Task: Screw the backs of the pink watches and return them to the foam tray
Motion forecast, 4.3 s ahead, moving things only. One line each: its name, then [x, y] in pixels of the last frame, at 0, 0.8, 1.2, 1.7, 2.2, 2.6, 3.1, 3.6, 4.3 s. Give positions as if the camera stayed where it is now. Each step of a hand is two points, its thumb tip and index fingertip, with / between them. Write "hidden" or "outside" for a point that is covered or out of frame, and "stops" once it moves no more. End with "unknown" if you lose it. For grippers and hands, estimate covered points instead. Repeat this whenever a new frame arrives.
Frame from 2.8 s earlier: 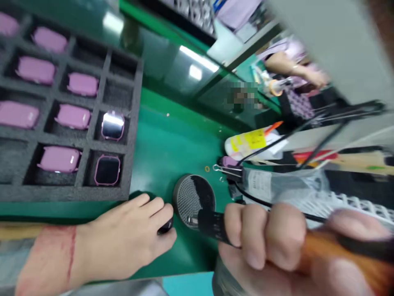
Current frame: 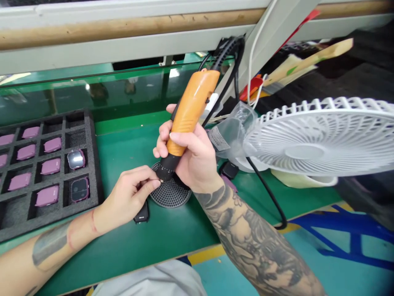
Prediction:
orange electric screwdriver: [187, 119] [197, 118] [193, 117] [190, 121] [196, 119] [241, 100] [244, 106] [232, 109] [216, 117]
left hand: [157, 179]/[155, 192] [162, 184]/[163, 187] [156, 184]/[164, 190] [159, 189]/[162, 189] [155, 181]/[156, 190] [152, 185]/[159, 182] [162, 216]/[156, 181] [161, 213]/[152, 180] [160, 222]/[156, 197]
right hand: [169, 137]/[169, 110] [177, 128]/[187, 108] [172, 131]/[179, 111] [169, 136]/[175, 112] [180, 132]/[182, 109] [184, 121]/[221, 80] [196, 130]/[217, 95] [192, 132]/[212, 97] [164, 124]/[179, 109]

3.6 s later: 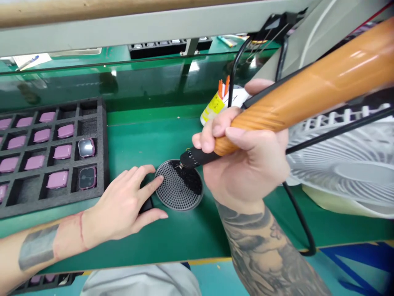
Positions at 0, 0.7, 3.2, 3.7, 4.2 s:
orange electric screwdriver: [283, 105] [268, 113] [133, 177] [138, 182] [134, 190]
black watch: [146, 205] [146, 205] [136, 204] [133, 204] hidden
left hand: [167, 214]/[161, 177] [165, 223]/[163, 196] [136, 223]/[152, 210] [134, 220]/[152, 211] [141, 223]/[150, 210]
right hand: [218, 131]/[254, 88] [187, 118]/[208, 100] [132, 185]/[134, 162] [138, 200]/[137, 175] [130, 198]/[136, 190]

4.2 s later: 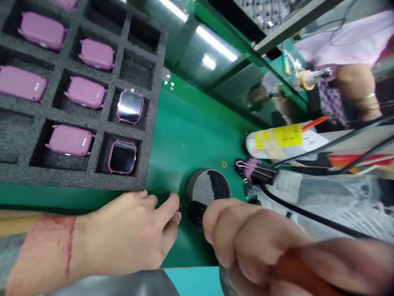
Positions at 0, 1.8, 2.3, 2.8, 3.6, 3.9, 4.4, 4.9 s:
orange electric screwdriver: [295, 270] hidden hidden hidden [263, 201] [255, 191] [250, 190] [262, 192]
black watch: hidden hidden hidden [179, 222] [132, 63] [137, 65] [138, 76] [133, 71]
left hand: [166, 228]/[173, 213] [173, 223]/[173, 221] [175, 230]/[169, 231] [177, 226]/[196, 220] [149, 51]/[141, 37] [144, 56]/[135, 45] [148, 77]/[139, 68] [123, 53]/[118, 33]

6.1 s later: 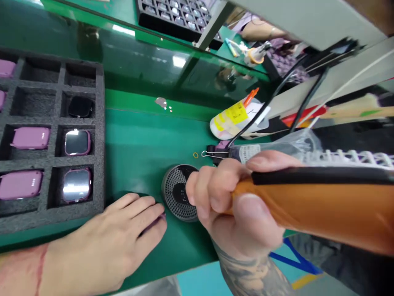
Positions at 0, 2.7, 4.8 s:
orange electric screwdriver: [302, 201] [264, 215] [263, 208]
pink watch: [159, 217] [161, 237] [156, 235]
left hand: [148, 238]/[166, 226] [151, 246]/[162, 232] [153, 244]/[152, 244]
right hand: [249, 185]/[253, 171] [283, 222]/[296, 194] [247, 212]/[272, 186]

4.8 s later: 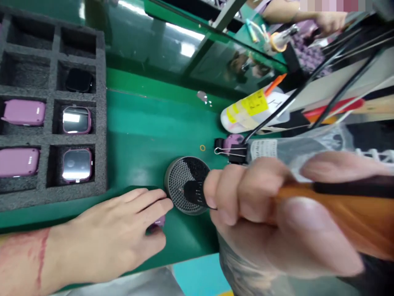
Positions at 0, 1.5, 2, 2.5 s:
orange electric screwdriver: [308, 206] hidden hidden [308, 217]
pink watch: [157, 223] hidden hidden [159, 215]
left hand: [154, 232]/[153, 232] [154, 218]/[161, 209] [154, 216]/[156, 211] [149, 228]/[162, 221]

